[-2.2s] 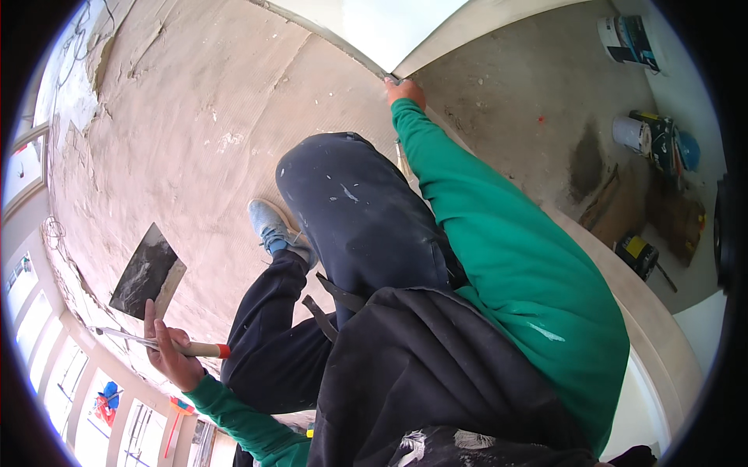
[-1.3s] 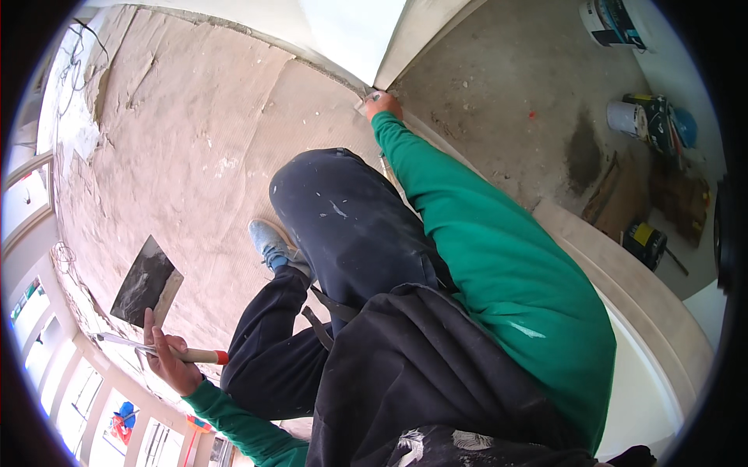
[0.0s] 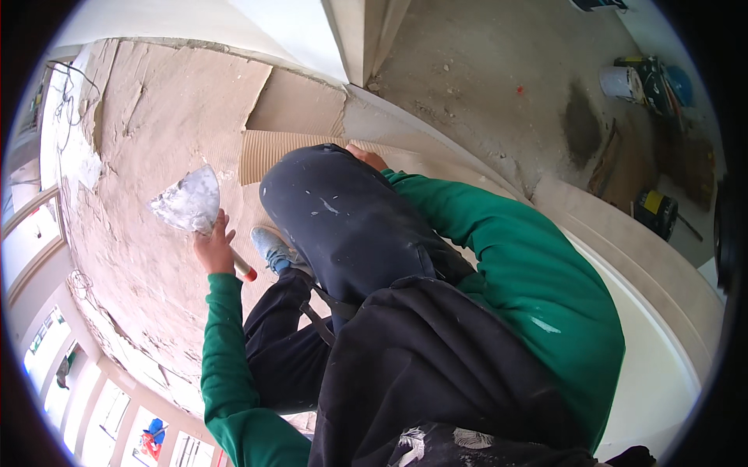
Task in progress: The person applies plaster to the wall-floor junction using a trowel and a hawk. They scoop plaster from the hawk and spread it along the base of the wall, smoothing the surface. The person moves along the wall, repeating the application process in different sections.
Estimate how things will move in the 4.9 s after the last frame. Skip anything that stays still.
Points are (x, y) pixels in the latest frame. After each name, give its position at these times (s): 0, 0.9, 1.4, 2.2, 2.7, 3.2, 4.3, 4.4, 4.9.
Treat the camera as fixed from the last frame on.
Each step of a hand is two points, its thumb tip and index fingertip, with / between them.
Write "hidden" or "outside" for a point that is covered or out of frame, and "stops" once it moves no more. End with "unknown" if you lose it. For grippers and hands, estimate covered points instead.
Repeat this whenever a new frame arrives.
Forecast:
wide putty knife with orange-tipped handle: (196, 210) (238, 172) (240, 173) (251, 120) (247, 134) (239, 152) stops
green-handled brush: hidden (351, 121) (332, 136) (310, 155) (365, 131) (239, 82) (311, 105) (339, 113) (319, 102)
left hand: (220, 214)/(213, 213) (269, 181)/(257, 187) (268, 179)/(255, 182) (278, 141)/(253, 139) (262, 159)/(244, 155) (268, 160)/(248, 162) (262, 159)/(249, 161) stops
right hand: (343, 168)/(346, 162) (332, 114)/(344, 107) (345, 95)/(349, 90) (310, 165)/(302, 161) (337, 147)/(345, 132) (240, 84)/(251, 75) (315, 108)/(316, 99) (344, 119)/(343, 107) (327, 116)/(327, 106)

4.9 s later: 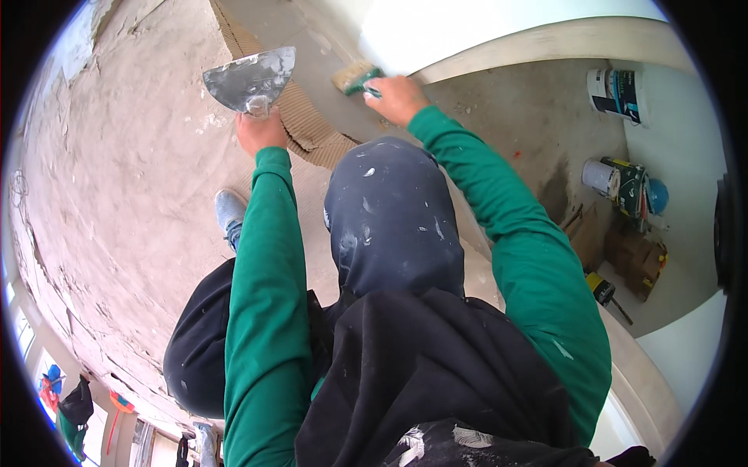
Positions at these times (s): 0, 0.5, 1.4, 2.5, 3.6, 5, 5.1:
wide putty knife with orange-tipped handle: (251, 86) (250, 85) (249, 85) (246, 80) (163, 153) (116, 253) (114, 203)
green-handled brush: (361, 81) (356, 112) (393, 107) (393, 129) (446, 123) (397, 103) (385, 96)
left hand: (275, 109)/(259, 106) (275, 108)/(258, 105) (274, 110)/(257, 109) (271, 106)/(251, 105) (190, 202)/(174, 189) (145, 272)/(142, 274) (138, 234)/(138, 235)
right hand: (369, 97)/(371, 87) (376, 135)/(374, 124) (416, 128)/(418, 125) (419, 142)/(417, 136) (436, 124)/(430, 117) (391, 109)/(394, 98) (379, 106)/(385, 96)

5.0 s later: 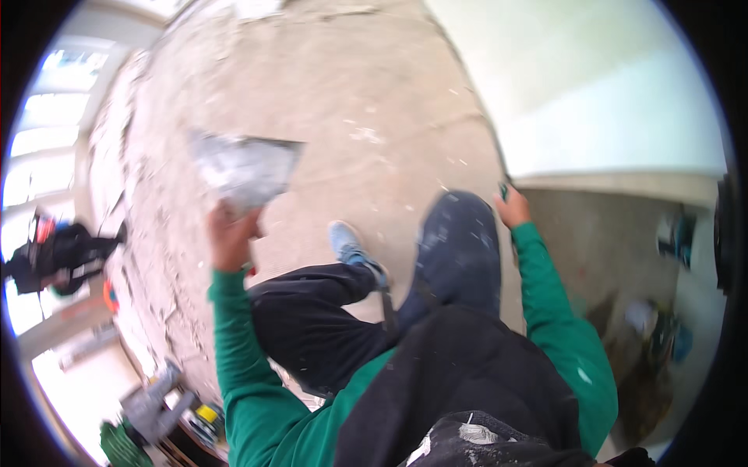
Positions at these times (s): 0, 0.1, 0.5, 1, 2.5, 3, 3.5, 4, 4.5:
wide putty knife with orange-tipped handle: (243, 175) (265, 138) (201, 278) (208, 413) (119, 363) (121, 356) (111, 355) (114, 369) (108, 382)
green-handled brush: (504, 191) (497, 182) (481, 118) hidden hidden (67, 276) (80, 316) (92, 344) (115, 401)
left hand: (261, 206)/(253, 206) (273, 174)/(269, 175) (216, 301)/(212, 298) (219, 417)/(229, 419) (119, 362)/(123, 367) (118, 351)/(122, 354) (109, 354)/(113, 358) (109, 361)/(113, 364) (104, 375)/(107, 377)
right hand: (498, 194)/(503, 186) (490, 187)/(496, 182) (486, 139)/(495, 133) (221, 51)/(242, 38) (108, 225)/(113, 220) (70, 274)/(70, 273) (84, 270)/(85, 264) (91, 342)/(93, 340) (111, 395)/(113, 395)

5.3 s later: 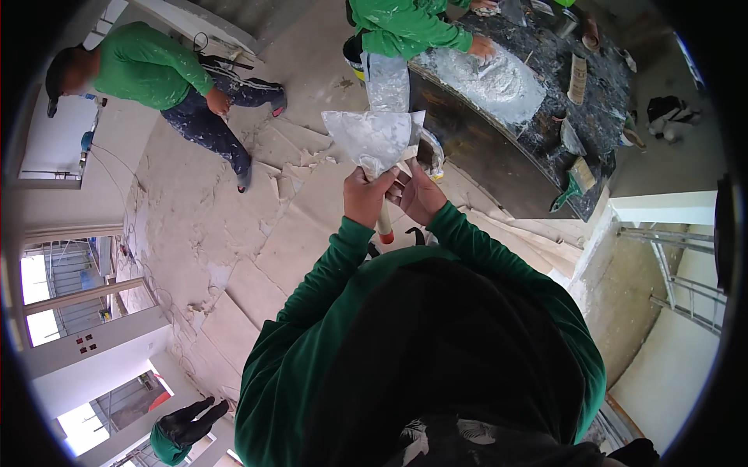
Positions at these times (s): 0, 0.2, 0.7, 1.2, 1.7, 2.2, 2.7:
wide putty knife with orange-tipped handle: (369, 146) (358, 153) (324, 207) (438, 155) (448, 145) (449, 156) (421, 179)
flat rectangular steel scraper: (409, 138) (406, 135) (506, 173) (475, 126) (502, 132) (559, 87) (524, 151)
left hand: (394, 171)/(391, 170) (375, 180)/(370, 180) (337, 228)/(331, 231) (423, 175)/(411, 167) (437, 166)/(425, 159) (441, 176)/(426, 171) (420, 200)/(403, 201)
right hand: (414, 165)/(396, 158) (417, 149)/(405, 142) (509, 171)/(515, 159) (491, 146)/(472, 135) (518, 148)/(500, 137) (568, 86)/(561, 85) (527, 144)/(533, 146)

